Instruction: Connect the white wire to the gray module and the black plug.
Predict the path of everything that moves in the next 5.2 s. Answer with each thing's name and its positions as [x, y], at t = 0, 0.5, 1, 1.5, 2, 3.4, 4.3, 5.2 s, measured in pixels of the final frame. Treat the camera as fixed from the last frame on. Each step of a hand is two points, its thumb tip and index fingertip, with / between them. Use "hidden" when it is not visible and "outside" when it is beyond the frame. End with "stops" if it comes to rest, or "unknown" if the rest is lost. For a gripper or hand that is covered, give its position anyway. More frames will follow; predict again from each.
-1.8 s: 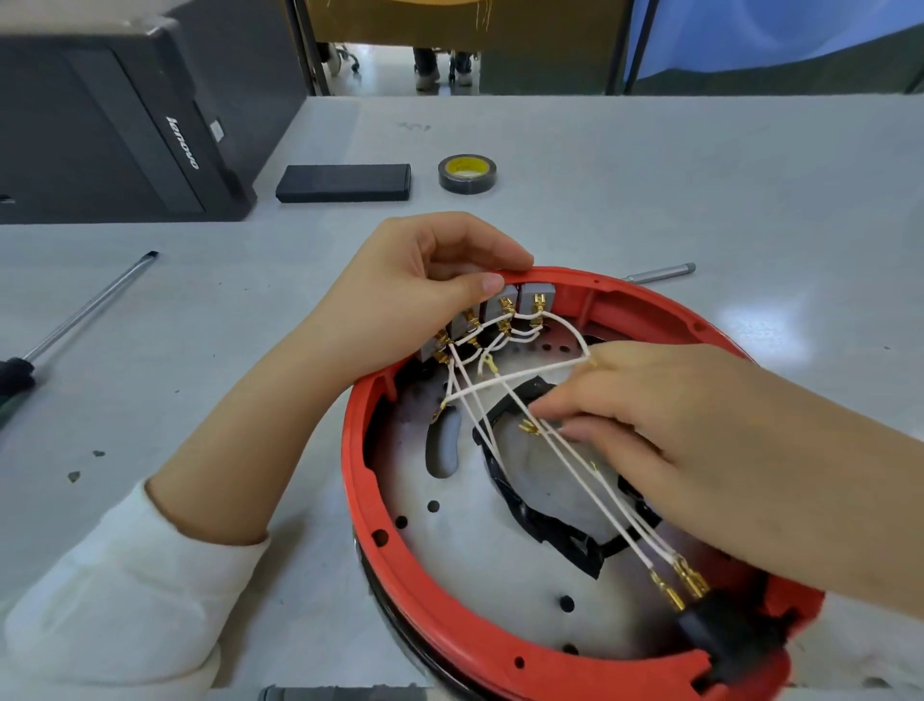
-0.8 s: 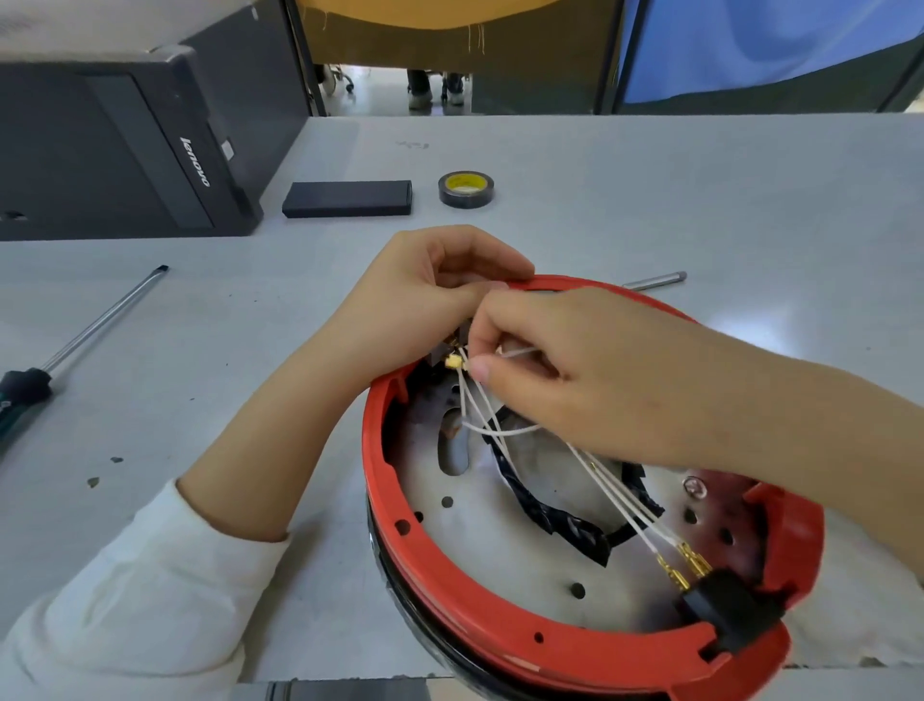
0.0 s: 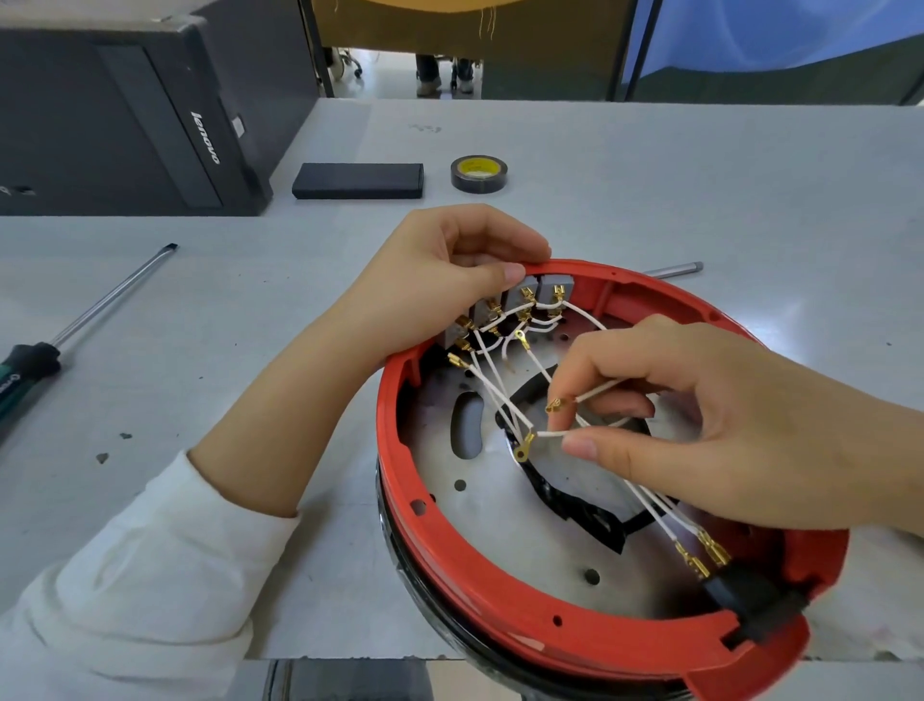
round red cooker base: [603, 474] [606, 478] [606, 477] [605, 476] [606, 476] [609, 475] [611, 475] [623, 480]
white wire with gold terminals: [592, 392] [574, 414] [482, 409] [580, 375] [573, 329] [538, 342] [539, 310] [538, 323]
right hand: [559, 455]/[547, 445] [497, 486]/[516, 446] [488, 431]/[518, 429] [517, 380]/[492, 387] [499, 336]/[499, 372] [495, 353]/[487, 364] [473, 341]/[486, 359] [472, 356]/[480, 353]

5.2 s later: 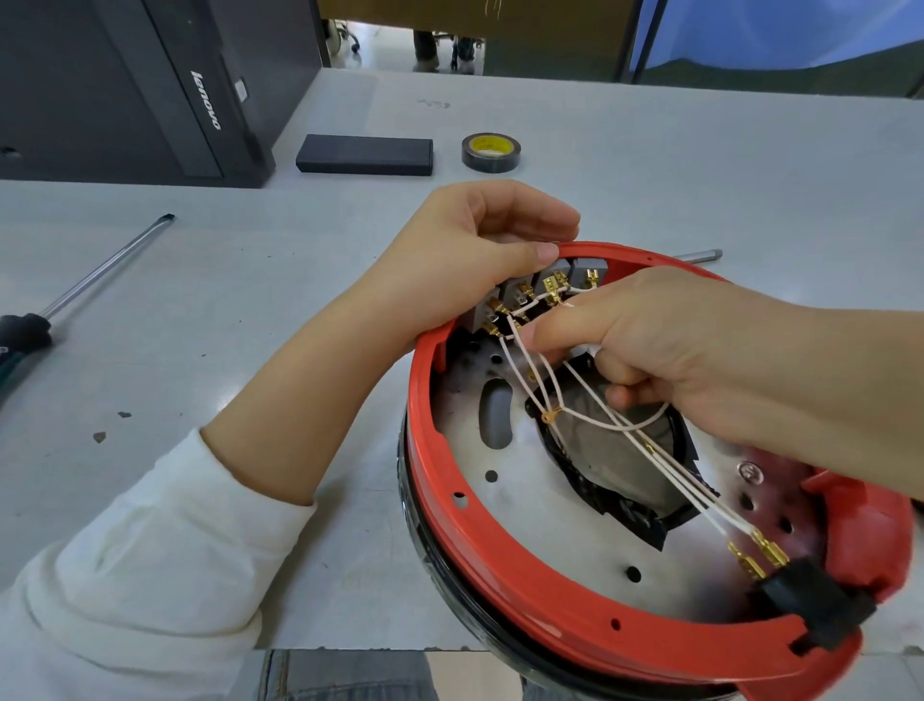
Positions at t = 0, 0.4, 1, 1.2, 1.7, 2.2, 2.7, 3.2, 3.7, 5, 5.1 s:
white wire with gold terminals: [569, 305] [568, 307] [565, 310] [571, 303] [574, 298] [573, 295] [572, 287] [575, 286] [571, 300] [583, 288] [583, 284]
left hand: [547, 257]/[573, 223] [547, 256]/[574, 224] [548, 259]/[575, 223] [546, 259]/[574, 224] [537, 257]/[588, 234] [537, 256]/[587, 233] [529, 257]/[599, 235] [534, 266]/[593, 228] [539, 265]/[558, 206] [541, 263]/[568, 241] [541, 263]/[566, 241]
right hand: [498, 339]/[506, 336] [510, 331]/[510, 336] [513, 327]/[523, 348] [510, 334]/[514, 344] [504, 334]/[509, 344] [500, 330]/[511, 342] [502, 335]/[519, 344] [497, 333]/[526, 337] [516, 334]/[524, 353] [521, 312]/[527, 328] [520, 314]/[527, 330]

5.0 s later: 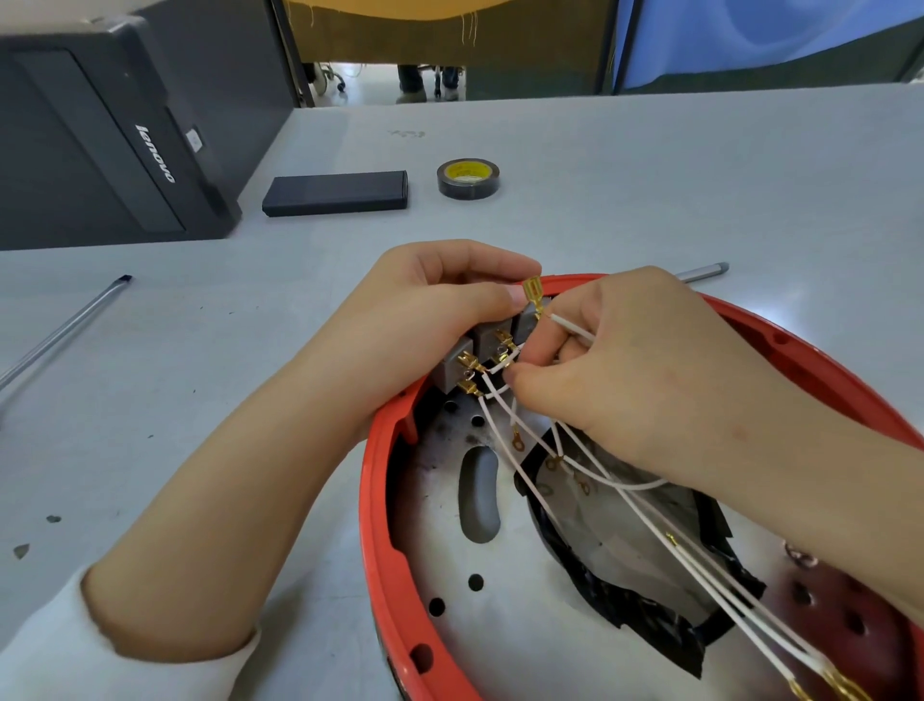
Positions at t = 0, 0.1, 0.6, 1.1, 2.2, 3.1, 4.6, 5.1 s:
left hand: [522, 302]/[549, 275] [522, 302]/[547, 276] [521, 305]/[548, 278] [523, 304]/[548, 279] [537, 274]/[502, 291] [536, 273]/[505, 304] stops
right hand: [504, 360]/[512, 380] [503, 362]/[511, 382] [499, 363]/[508, 386] [506, 364]/[512, 388] [513, 358]/[520, 379] [524, 364]/[531, 388] unknown

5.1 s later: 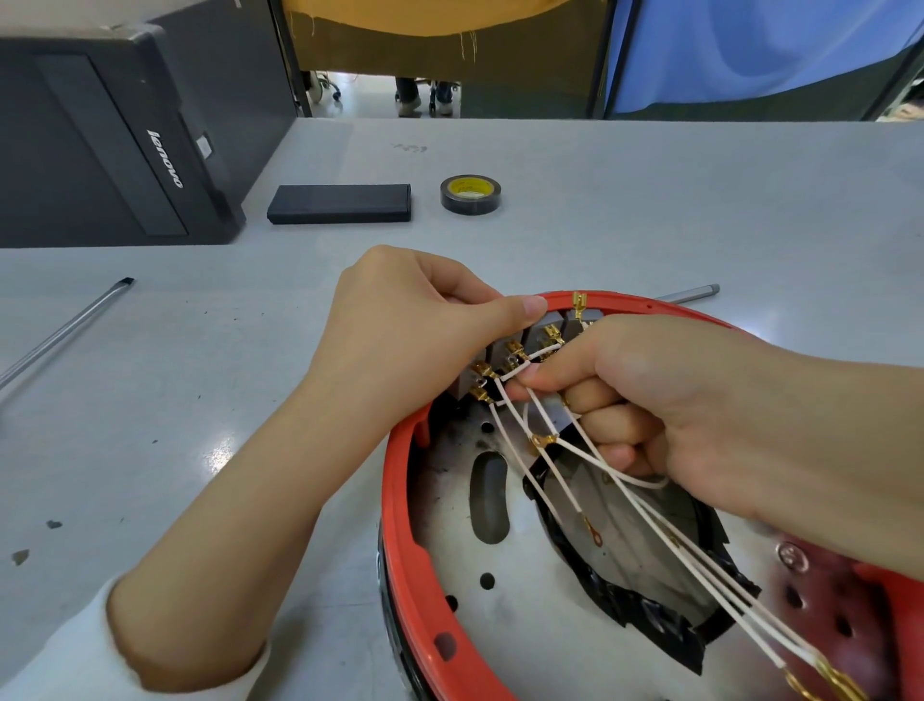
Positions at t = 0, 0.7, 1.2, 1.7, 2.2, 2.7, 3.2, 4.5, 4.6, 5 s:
white wire with gold terminals: hidden [584, 325] [600, 362] [592, 382] [607, 388] [604, 386] [597, 389] [579, 382] stops

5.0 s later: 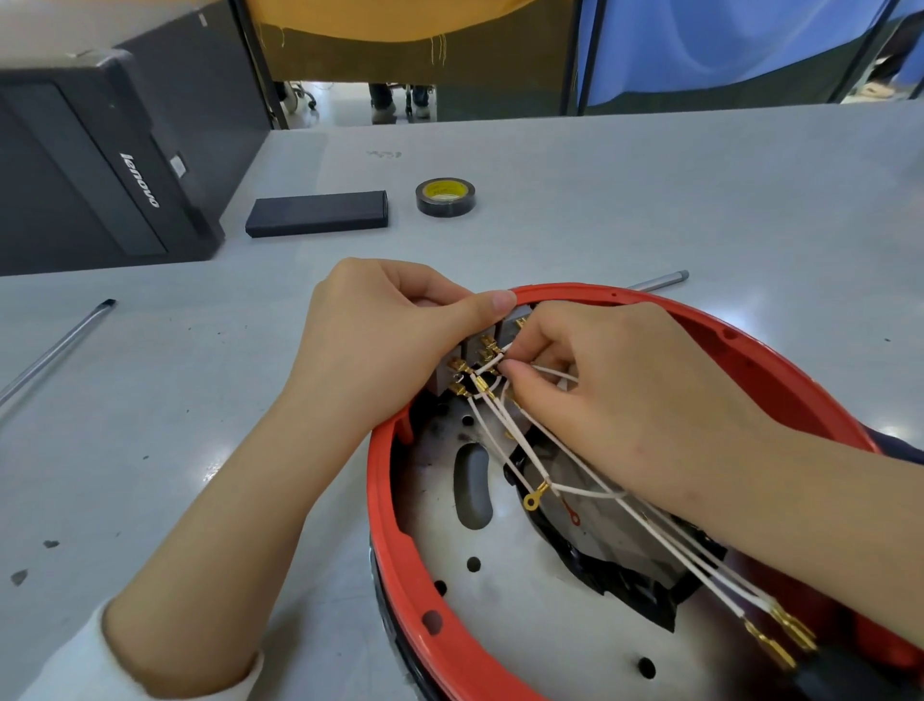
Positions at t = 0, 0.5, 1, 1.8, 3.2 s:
round red cooker base: [638, 517] [639, 518] [638, 517] [588, 492] [522, 345]
white wire with gold terminals: [554, 373] [552, 372] [551, 376] [530, 366] [530, 366]
left hand: [521, 280]/[490, 314] [521, 283]/[490, 314] [513, 283]/[487, 315] [458, 338]/[452, 311] [388, 321]/[340, 275]
right hand: [500, 358]/[502, 366] [498, 355]/[507, 367] [502, 351]/[512, 362] [745, 401]/[716, 331] [659, 275]/[637, 253]

